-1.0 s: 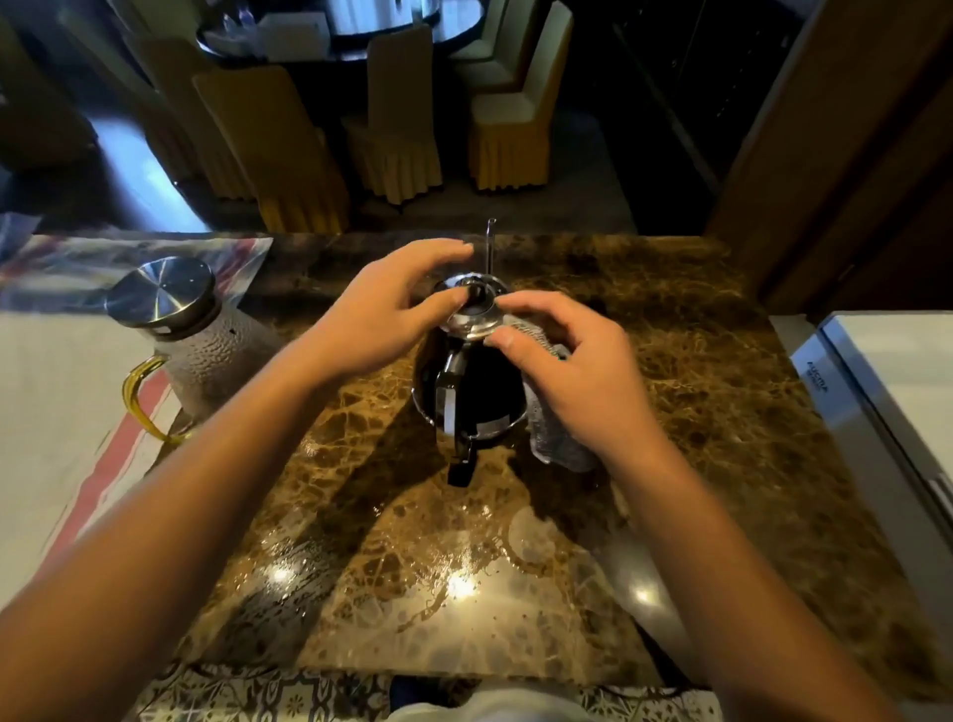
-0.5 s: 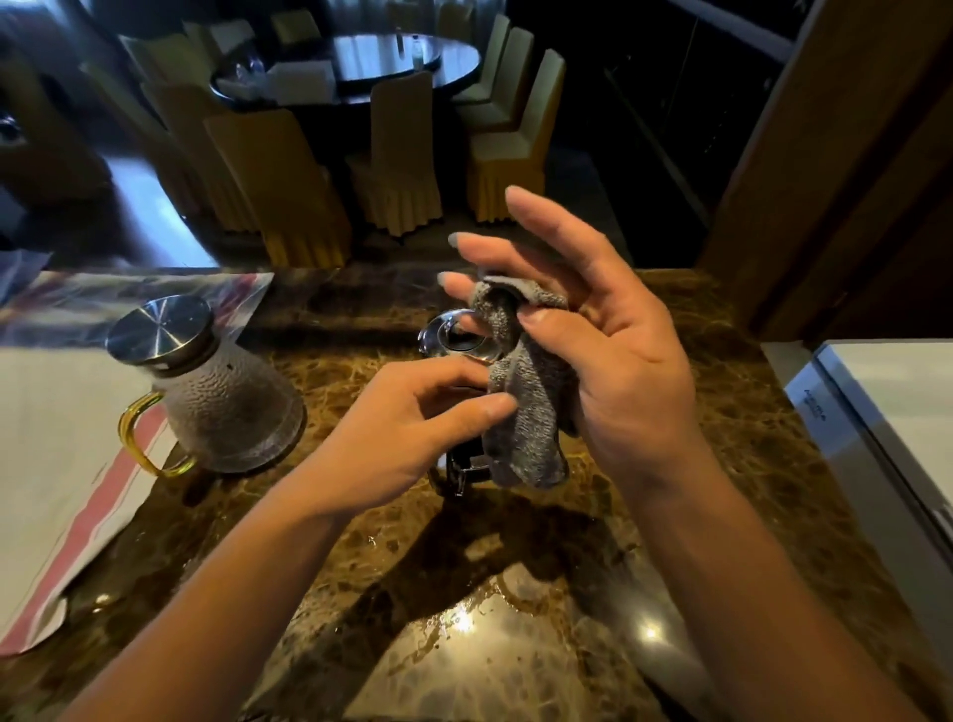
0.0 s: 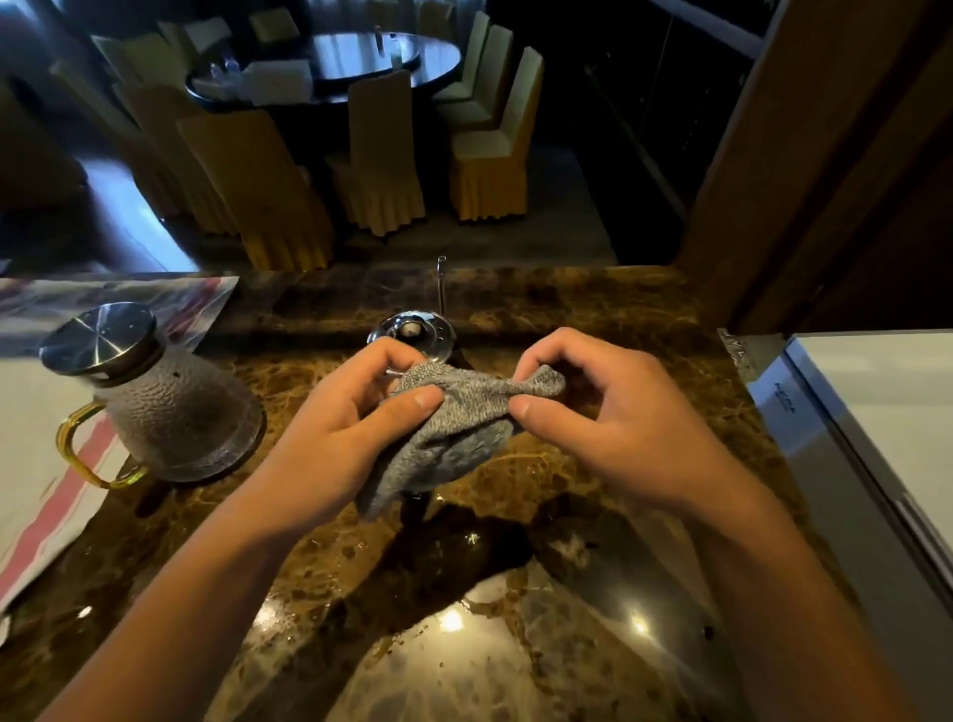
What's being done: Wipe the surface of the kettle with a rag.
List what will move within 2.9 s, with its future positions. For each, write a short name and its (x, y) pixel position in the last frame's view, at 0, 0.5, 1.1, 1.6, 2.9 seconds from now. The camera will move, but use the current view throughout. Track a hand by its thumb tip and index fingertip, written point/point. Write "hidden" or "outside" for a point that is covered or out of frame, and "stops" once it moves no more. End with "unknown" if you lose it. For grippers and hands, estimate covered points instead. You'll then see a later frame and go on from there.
gray rag: (451, 424) (525, 507) (603, 581) (668, 490) (629, 461)
left hand: (435, 393)/(440, 385) (474, 445)/(491, 416) (544, 494)/(544, 483) (607, 431)/(609, 428) (424, 117)/(423, 34)
right hand: (510, 401)/(513, 391) (481, 404)/(488, 401) (726, 504)/(752, 495) (707, 438)/(716, 436) (521, 73)/(541, 44)

